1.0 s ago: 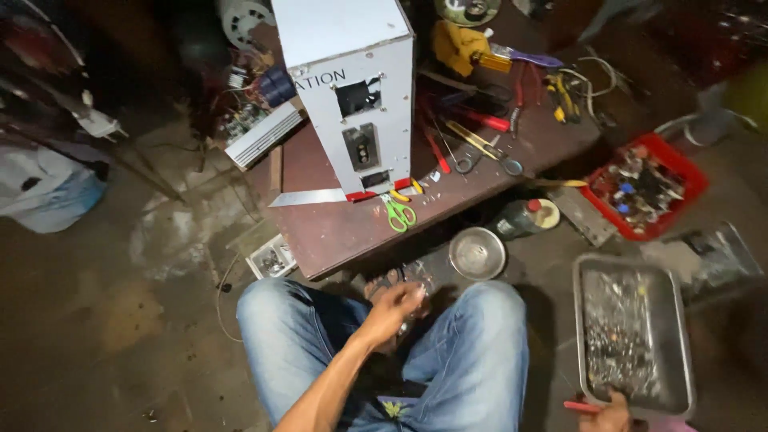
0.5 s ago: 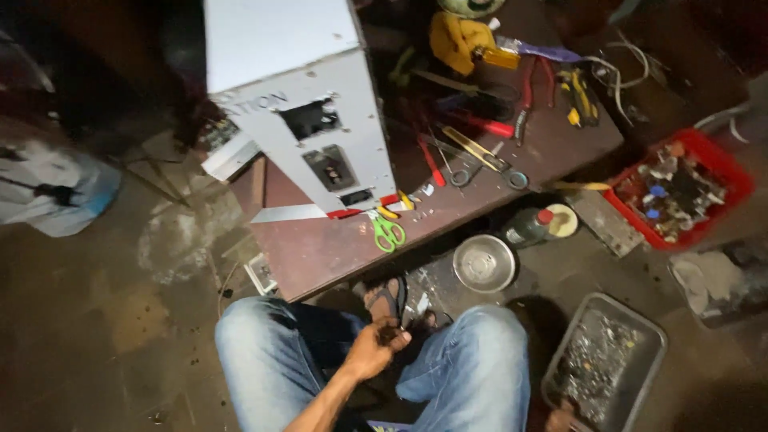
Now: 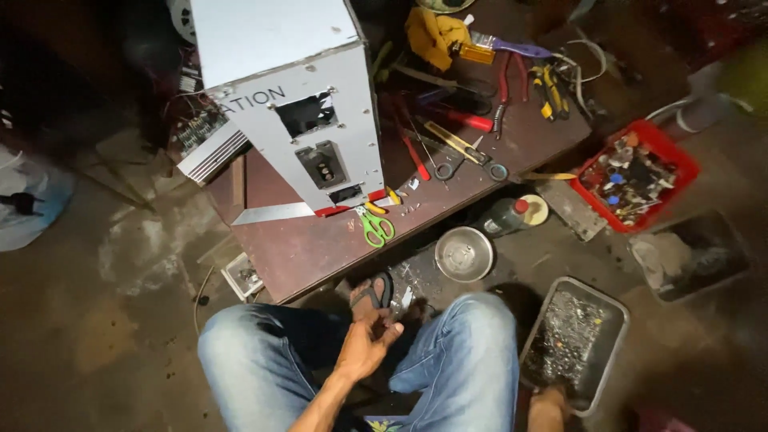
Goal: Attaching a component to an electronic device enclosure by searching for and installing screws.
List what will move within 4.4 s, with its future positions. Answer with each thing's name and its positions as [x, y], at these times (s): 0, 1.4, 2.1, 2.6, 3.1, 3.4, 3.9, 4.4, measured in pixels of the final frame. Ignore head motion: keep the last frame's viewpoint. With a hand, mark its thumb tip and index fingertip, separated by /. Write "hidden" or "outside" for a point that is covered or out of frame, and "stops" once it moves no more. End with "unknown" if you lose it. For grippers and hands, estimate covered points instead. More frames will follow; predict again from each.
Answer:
metal tray of screws: [574, 343] [551, 402] stops
screwdriver: hidden hidden [385, 337] [357, 332] [348, 318] [332, 263] [318, 244] [309, 248]
small screw: hidden [372, 291] [349, 286] [330, 281] [323, 250] [309, 186] [313, 164] [307, 165]
left hand: [401, 326]/[394, 316] [367, 287]/[372, 281] [329, 276]/[336, 278] [330, 281]/[340, 284] [319, 254]/[334, 253] [307, 198]/[321, 189] [308, 177]/[318, 163] [306, 176]/[311, 166]
right hand: [555, 403]/[553, 405] [375, 294]/[372, 289] [374, 364]/[380, 315] [355, 363]/[365, 324] [346, 336]/[358, 329] [324, 283]/[340, 265] [310, 258]/[332, 241] [299, 262]/[314, 264]

